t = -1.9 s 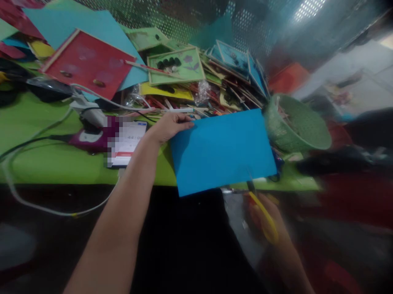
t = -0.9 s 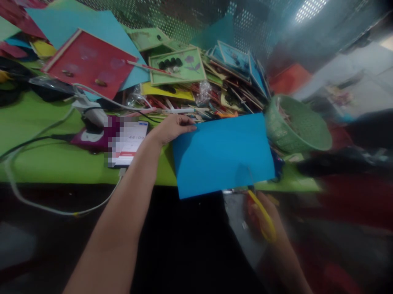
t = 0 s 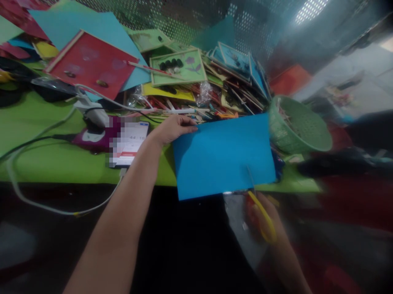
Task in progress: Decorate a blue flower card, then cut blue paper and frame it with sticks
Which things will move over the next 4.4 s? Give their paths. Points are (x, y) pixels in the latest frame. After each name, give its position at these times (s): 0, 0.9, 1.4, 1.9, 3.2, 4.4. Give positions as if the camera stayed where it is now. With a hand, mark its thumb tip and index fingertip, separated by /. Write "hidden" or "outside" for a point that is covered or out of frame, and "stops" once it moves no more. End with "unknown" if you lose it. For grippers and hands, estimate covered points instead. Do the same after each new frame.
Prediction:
blue paper sheet: (223, 157) (224, 160) (222, 163) (223, 162) (224, 163) (222, 167)
left hand: (199, 130)/(198, 130) (199, 132)/(198, 132) (199, 134)/(198, 133) (200, 133)/(200, 133) (201, 135)/(201, 134) (203, 137)/(202, 136)
right hand: (251, 203)/(246, 198) (257, 205)/(244, 200) (257, 205)/(248, 205) (254, 203)/(246, 200) (249, 198)/(249, 206) (245, 197)/(250, 206)

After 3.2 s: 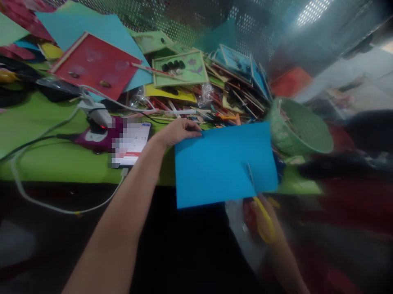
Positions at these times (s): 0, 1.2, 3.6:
blue paper sheet: (225, 164) (223, 168) (224, 174)

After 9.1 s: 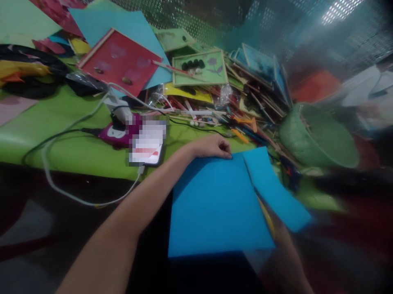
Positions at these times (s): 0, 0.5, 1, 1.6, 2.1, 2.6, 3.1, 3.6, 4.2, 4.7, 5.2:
blue paper sheet: (218, 207) (216, 209) (213, 191) (212, 183) (210, 179) (212, 177) (221, 174) (224, 173) stops
yellow-handled scissors: (263, 208) (274, 199) (289, 188) (259, 130) (253, 130) stops
blue paper strip: (275, 189) (273, 185) (273, 185) (273, 185) (261, 174) (269, 268) hidden hidden hidden hidden hidden
thin pale wooden stick: hidden hidden hidden hidden hidden hidden hidden hidden (200, 117) (218, 139) (218, 140)
left hand: (231, 158)/(228, 158) (230, 160)/(228, 159) (219, 145)/(219, 146) (214, 138)/(216, 139) (211, 136)/(212, 136) (229, 145)/(233, 147) (215, 157)/(219, 150) (214, 161)/(216, 149) (214, 162)/(216, 150) (211, 162)/(212, 149) (212, 160)/(211, 144)

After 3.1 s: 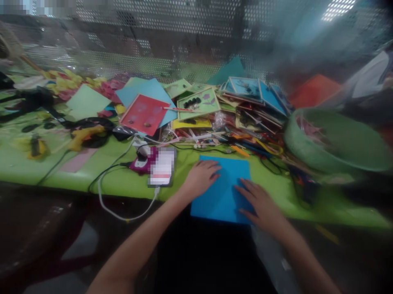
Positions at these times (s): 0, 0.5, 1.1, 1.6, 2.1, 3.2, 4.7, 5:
thin pale wooden stick: hidden hidden (200, 138) (216, 154) (217, 154) (219, 153) (222, 154) (226, 153)
left hand: (218, 173)/(222, 167) (217, 177)/(219, 166) (217, 178)/(218, 166) (215, 178)/(215, 166) (216, 177)/(214, 162) (216, 176)/(213, 162) (214, 172)/(213, 161) (213, 170)/(214, 158)
right hand: (239, 208)/(234, 187) (242, 179)/(236, 168) (214, 143)/(213, 146) (239, 158)/(237, 160) (238, 157)/(233, 159) (242, 157)/(240, 159) (242, 158)/(241, 159) (246, 155)/(244, 154)

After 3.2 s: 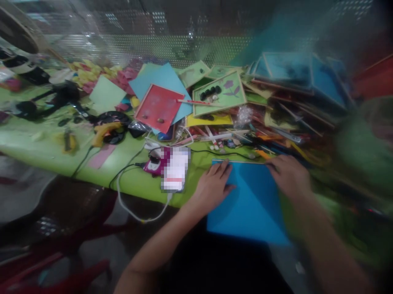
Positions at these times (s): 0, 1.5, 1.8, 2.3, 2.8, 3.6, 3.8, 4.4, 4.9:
blue paper sheet: (247, 202) (247, 202) (249, 201) (243, 218) (249, 209) stops
thin pale wooden stick: (241, 162) (243, 161) (247, 160) (260, 157) (258, 172) (255, 170) (256, 172) (258, 171) (252, 165)
left hand: (234, 184)/(231, 166) (232, 180)/(231, 166) (231, 176)/(233, 162) (218, 192)/(216, 183) (228, 197)/(232, 182) (235, 183)/(234, 164) stops
right hand: (269, 164)/(266, 165) (269, 165)/(268, 166) (276, 164)/(273, 161) (293, 162)/(291, 159) (293, 186)/(293, 183) (283, 183)/(279, 181) (288, 182)/(284, 181) (288, 183)/(282, 183) (286, 197)/(283, 189)

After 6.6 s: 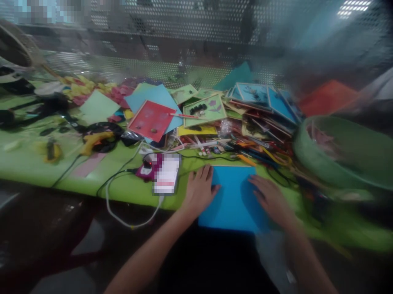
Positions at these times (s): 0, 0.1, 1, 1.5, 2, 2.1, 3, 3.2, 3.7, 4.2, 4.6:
pink utility knife: hidden hidden hidden hidden hidden hidden (252, 146) (270, 146) (273, 156) (236, 150) (251, 145)
white craft stick: hidden hidden hidden hidden hidden hidden (204, 152) (206, 148) (209, 146) (213, 144) (216, 142)
left hand: (218, 182)/(213, 167) (219, 183)/(213, 168) (220, 184)/(213, 168) (219, 183)/(213, 168) (221, 184)/(214, 169) (220, 185)/(214, 170) (215, 175)/(214, 163) (210, 160)/(212, 153) (218, 146)/(219, 146) (213, 138)/(217, 137) (200, 146)/(205, 145)
right hand: (254, 190)/(246, 181) (254, 190)/(247, 181) (255, 192)/(249, 181) (226, 155)/(221, 152) (204, 141)/(207, 142) (205, 142)/(208, 141) (250, 148)/(249, 145) (273, 156)/(265, 154) (270, 168)/(269, 164) (243, 159)/(241, 160) (253, 156)/(250, 153)

